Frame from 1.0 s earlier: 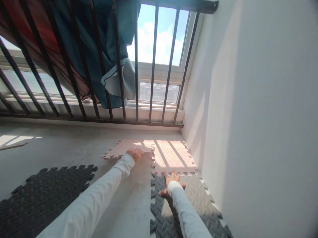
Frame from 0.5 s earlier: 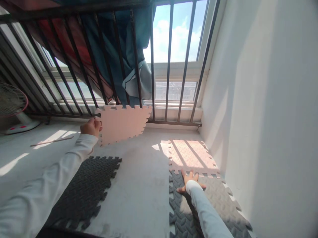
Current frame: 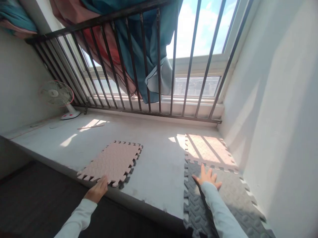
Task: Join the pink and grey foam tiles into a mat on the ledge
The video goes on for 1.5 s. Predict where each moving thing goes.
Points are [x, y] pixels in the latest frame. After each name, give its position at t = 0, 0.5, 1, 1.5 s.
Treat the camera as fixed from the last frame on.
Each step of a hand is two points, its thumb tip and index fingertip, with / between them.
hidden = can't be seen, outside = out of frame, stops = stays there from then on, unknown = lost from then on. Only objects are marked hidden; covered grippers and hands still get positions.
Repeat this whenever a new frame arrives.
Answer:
right hand: [194, 174]/[204, 165] [190, 198]/[197, 190] [191, 213]/[196, 201] outside/[184, 213]

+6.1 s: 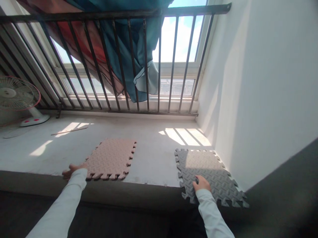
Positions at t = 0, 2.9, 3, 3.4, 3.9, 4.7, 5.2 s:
grey foam tile: [206, 173] [205, 173] [206, 172] [203, 171] [205, 174] [107, 155] [108, 156]
right hand: [195, 181]/[194, 176] [198, 183]/[196, 177] [197, 183]/[196, 177] [200, 185]/[198, 179] [226, 191]/[225, 179] [209, 184]/[210, 175] [207, 183]/[208, 175]

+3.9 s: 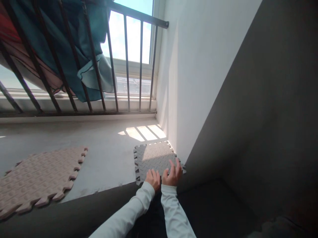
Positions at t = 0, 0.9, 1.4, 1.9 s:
grey foam tile: [157, 161] [30, 176] [33, 177] [30, 178]
left hand: [156, 176]/[157, 170] outside/[3, 198] outside/[14, 197] [68, 187]/[79, 175]
right hand: [168, 169]/[169, 160] [157, 168]/[158, 160] stops

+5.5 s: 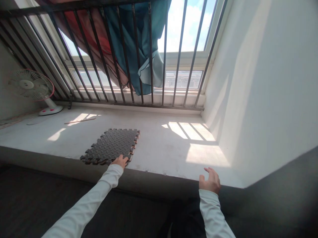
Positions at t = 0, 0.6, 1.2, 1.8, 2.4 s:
left hand: [125, 164]/[127, 161] [126, 164]/[128, 161] [119, 162]/[117, 161] [117, 163]/[117, 162] [127, 163]/[129, 162]

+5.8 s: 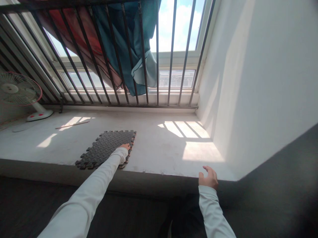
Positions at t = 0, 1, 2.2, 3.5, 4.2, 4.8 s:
pink foam tile: hidden hidden [123, 146] [123, 146] [123, 146] [113, 147]
grey foam tile: [108, 148] [108, 150] [193, 157] [196, 156] stops
left hand: [130, 148]/[131, 146] [115, 160]/[117, 157] [178, 175]/[180, 167] [180, 173]/[184, 168] [182, 172]/[187, 169] [127, 161]/[131, 159]

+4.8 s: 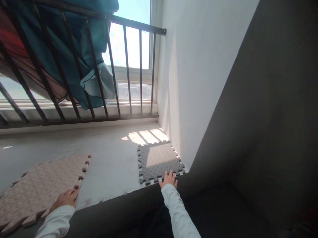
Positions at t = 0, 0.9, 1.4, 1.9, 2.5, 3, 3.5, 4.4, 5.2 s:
pink foam tile: hidden [54, 185] [54, 185] [54, 185] [54, 185] [54, 185] [54, 185] [54, 185] [39, 192]
pink foam tile: [44, 186] [115, 172] [112, 172] [112, 172] [111, 172] [112, 171] [113, 170] [115, 172] [116, 173]
left hand: [74, 197]/[83, 192] [142, 181]/[145, 174] [140, 178]/[141, 177] [141, 177]/[141, 179] [140, 169]/[140, 163] [140, 166]/[139, 161] [140, 160]/[139, 155] [140, 156]/[140, 150] [78, 187]/[81, 181]
right hand: [162, 183]/[166, 172] [158, 191]/[162, 175] [156, 191]/[159, 174] [154, 192]/[158, 174] [155, 191]/[158, 174] [157, 187]/[157, 176] [153, 183]/[158, 172] [153, 175]/[159, 166] [154, 180]/[156, 169]

